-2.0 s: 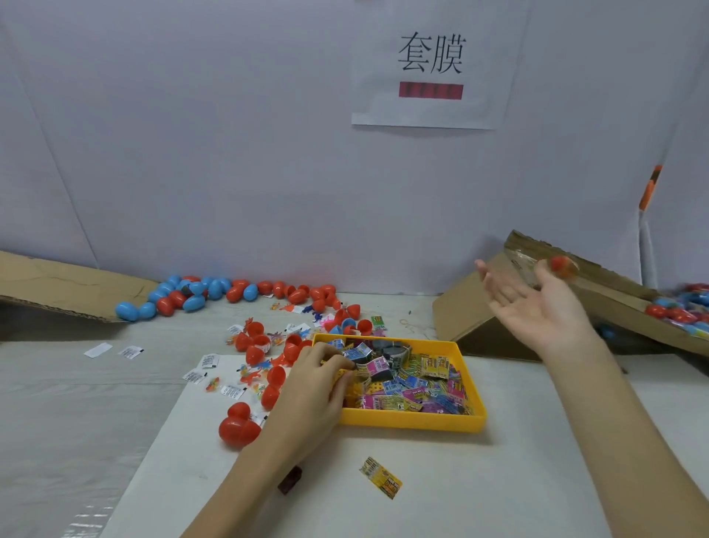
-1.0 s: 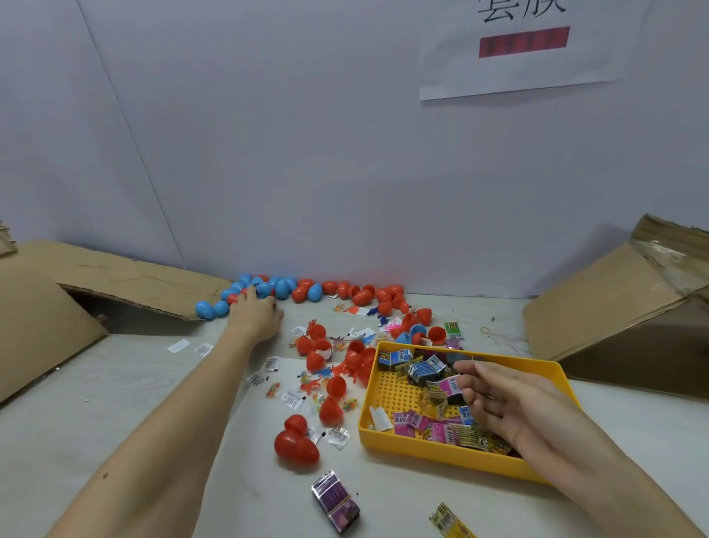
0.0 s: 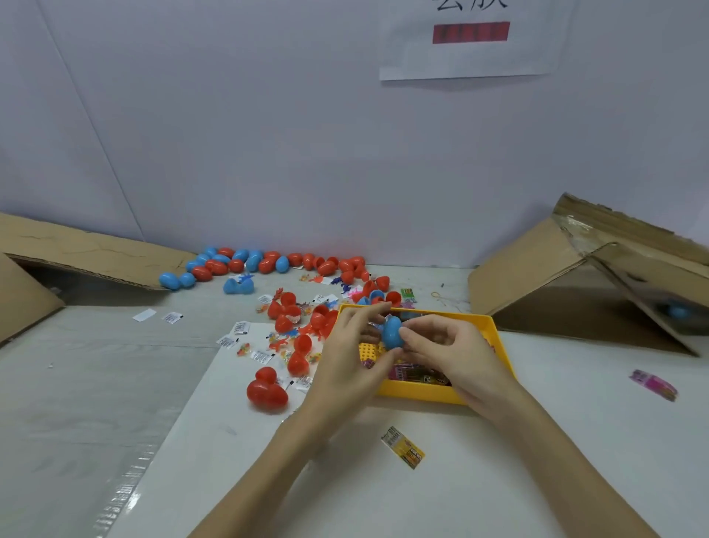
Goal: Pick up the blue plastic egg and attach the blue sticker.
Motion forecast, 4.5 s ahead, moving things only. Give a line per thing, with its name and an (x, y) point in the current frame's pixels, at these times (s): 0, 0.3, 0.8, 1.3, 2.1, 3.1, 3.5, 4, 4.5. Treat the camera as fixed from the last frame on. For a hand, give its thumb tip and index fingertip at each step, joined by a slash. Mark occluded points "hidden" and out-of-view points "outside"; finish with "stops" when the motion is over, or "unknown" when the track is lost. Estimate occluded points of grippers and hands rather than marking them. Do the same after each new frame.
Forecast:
blue plastic egg: (392, 332) (395, 335) (388, 331) (378, 320) (377, 328) (385, 329) (386, 339) (390, 334) (390, 326)
left hand: (399, 347)/(393, 306) (399, 342)/(400, 314) (395, 334)/(391, 305) (364, 320)/(378, 299) (370, 325)/(387, 308) (389, 331)/(395, 309) (393, 341)/(400, 313) (397, 342)/(389, 302) (394, 334)/(391, 306)
right hand: (401, 332)/(398, 326) (406, 326)/(396, 315) (400, 328)/(397, 322) (419, 345)/(426, 340) (426, 342)/(426, 344) (414, 320)/(417, 303) (418, 317)/(413, 305) (406, 323)/(410, 303) (411, 313)/(406, 308)

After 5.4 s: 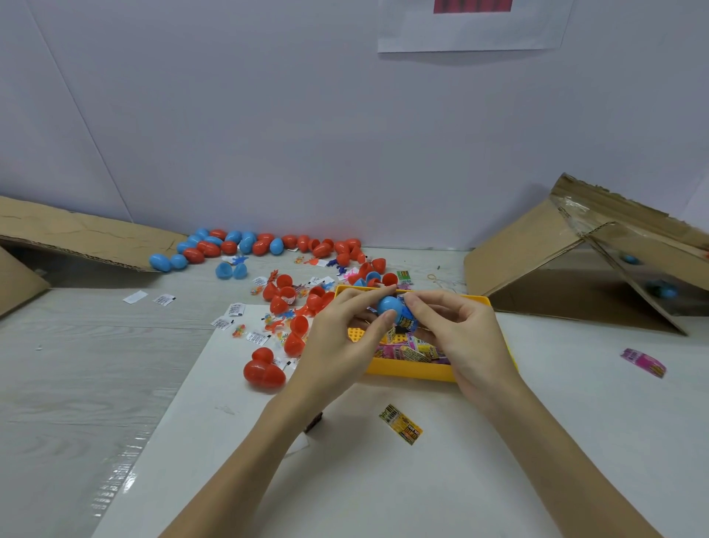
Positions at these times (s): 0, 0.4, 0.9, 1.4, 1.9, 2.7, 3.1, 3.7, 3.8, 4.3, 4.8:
blue plastic egg: (392, 310) (391, 310) (391, 302) (389, 309) (393, 322) (399, 293) (694, 243) hidden hidden hidden hidden
blue printed sticker sleeve: (404, 318) (403, 319) (399, 315) (390, 314) (392, 318) (403, 295) hidden hidden hidden hidden hidden
blue plastic egg: (277, 245) (277, 245) (277, 245) (277, 245) (277, 245) (277, 245) (277, 245) (277, 245) (277, 245) (315, 266) (365, 295)
left hand: (392, 312)/(394, 282) (392, 315)/(394, 283) (399, 313)/(393, 277) (381, 303)/(389, 277) (382, 303)/(392, 291) (358, 293)/(361, 275) (359, 326)/(379, 309) (352, 255)/(352, 262) (324, 239)/(321, 247) (289, 245)/(285, 253) (376, 307)/(372, 299)
right hand: (411, 297)/(404, 291) (410, 297)/(401, 291) (407, 297)/(393, 290) (396, 299)/(384, 299) (395, 304)/(382, 304) (411, 298)/(400, 295) (507, 244)/(489, 245) (425, 297)/(409, 298) (425, 297)/(407, 299) (419, 298)/(404, 300) (409, 304)/(398, 290)

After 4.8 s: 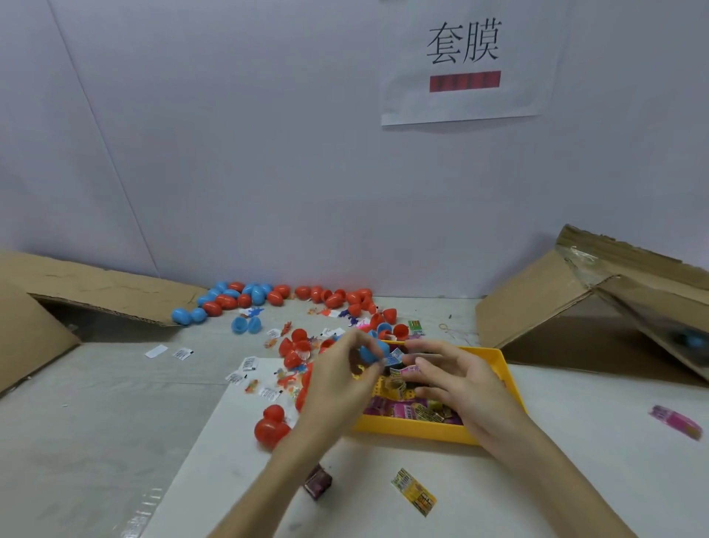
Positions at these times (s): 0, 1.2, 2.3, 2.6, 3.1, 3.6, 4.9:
blue plastic egg: (373, 352) (391, 371) (373, 366) (372, 366) (375, 370) (375, 375) (400, 371)
blue printed sticker sleeve: hidden hidden hidden hidden (449, 377) (434, 363) (420, 361)
left hand: (385, 363)/(381, 355) (399, 376)/(395, 348) (375, 361)/(379, 350) (373, 361)/(377, 351) (377, 366)/(381, 355) (392, 372)/(402, 367) (400, 378)/(398, 354)
right hand: (418, 360)/(407, 345) (409, 364)/(403, 362) (412, 377)/(407, 359) (449, 373)/(447, 371) (444, 375)/(450, 389) (440, 358)/(423, 362) (419, 351)/(418, 357)

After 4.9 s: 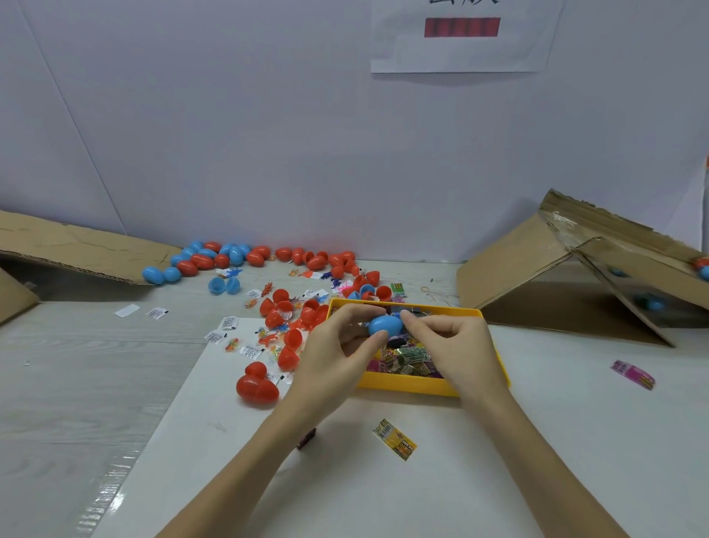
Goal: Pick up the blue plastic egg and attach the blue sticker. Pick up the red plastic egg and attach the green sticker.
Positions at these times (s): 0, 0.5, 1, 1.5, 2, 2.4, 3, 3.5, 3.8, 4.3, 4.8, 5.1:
blue plastic egg: (385, 326) (378, 324) (380, 320) (377, 316) (382, 317) (383, 309) (381, 321) (379, 330) (408, 312) hidden hidden hidden
blue printed sticker sleeve: (404, 318) (394, 321) (393, 308) (390, 315) (393, 317) (391, 318) (383, 329) (380, 324) (408, 314) hidden hidden hidden
red plastic egg: (317, 263) (317, 263) (317, 263) (317, 263) (317, 263) (317, 263) (317, 263) (317, 263) (317, 263) (317, 263) (337, 280) (351, 292)
left hand: (384, 334)/(383, 311) (378, 330)/(381, 307) (378, 329)/(377, 304) (375, 321)/(375, 301) (390, 335)/(381, 295) (384, 324)/(383, 281) (365, 320)/(378, 297) (369, 318)/(377, 301) (352, 306)/(363, 294) (349, 322)/(345, 303) (323, 260)/(321, 253) (317, 268)/(319, 255)
right hand: (404, 309)/(403, 315) (396, 317)/(389, 319) (398, 317)/(399, 303) (415, 301)/(391, 304) (396, 313)/(390, 309) (395, 310)/(374, 314) (386, 316)/(365, 318) (382, 312)/(361, 319) (419, 303)/(394, 312) (537, 245)/(506, 244) (428, 309)/(408, 323) (426, 309)/(407, 324)

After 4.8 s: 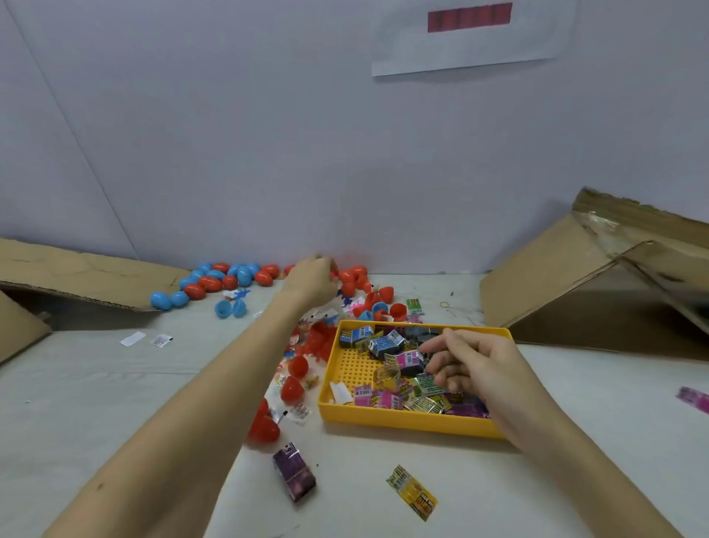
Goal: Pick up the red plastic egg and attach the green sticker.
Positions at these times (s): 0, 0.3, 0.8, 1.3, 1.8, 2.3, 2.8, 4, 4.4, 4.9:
red plastic egg: (341, 300) (357, 315) (390, 345) (408, 361) (394, 351) (387, 354) (384, 367) (382, 369) (395, 367) (411, 364)
left hand: (332, 277)/(330, 269) (327, 285)/(328, 272) (410, 353)/(415, 328) (419, 372)/(404, 327) (388, 346)/(398, 326) (384, 347)/(405, 338) (408, 357)/(410, 358) (410, 365)/(409, 361) (405, 378)/(404, 368) (424, 371)/(411, 340)
right hand: (446, 332)/(424, 349) (444, 331)/(423, 350) (424, 346)/(411, 330) (417, 353)/(410, 346) (432, 356)/(427, 352) (439, 355)/(439, 371) (432, 350)/(417, 373) (425, 353)/(426, 344) (418, 371)/(413, 367) (441, 331)/(442, 348)

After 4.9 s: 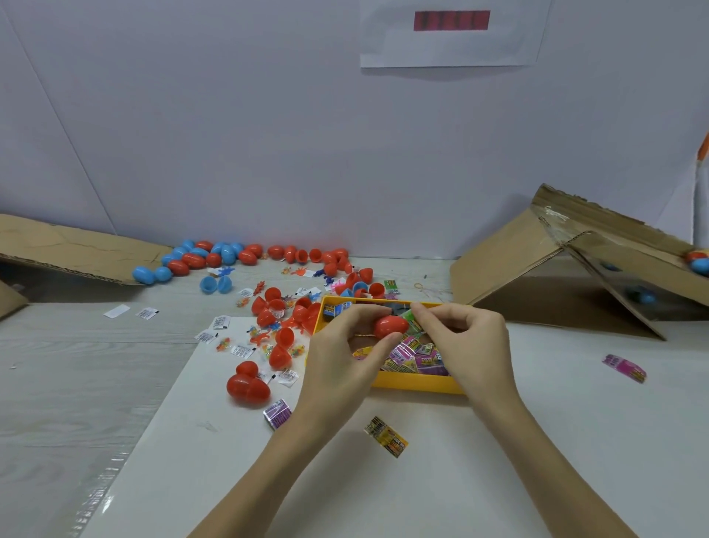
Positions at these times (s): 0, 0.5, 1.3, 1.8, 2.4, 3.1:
red plastic egg: (390, 327) (380, 317) (383, 310) (386, 308) (386, 315) (478, 238)
green printed sticker sleeve: (411, 322) (394, 312) (396, 313) (396, 319) (392, 321) (477, 242)
left hand: (400, 335)/(390, 309) (385, 323)/(377, 295) (387, 323)/(379, 288) (383, 320)/(383, 280) (375, 320)/(381, 288) (366, 328)/(372, 307)
right hand: (416, 302)/(416, 317) (397, 318)/(398, 307) (404, 312)/(396, 302) (397, 309)/(382, 308) (392, 312)/(376, 310) (488, 243)/(467, 242)

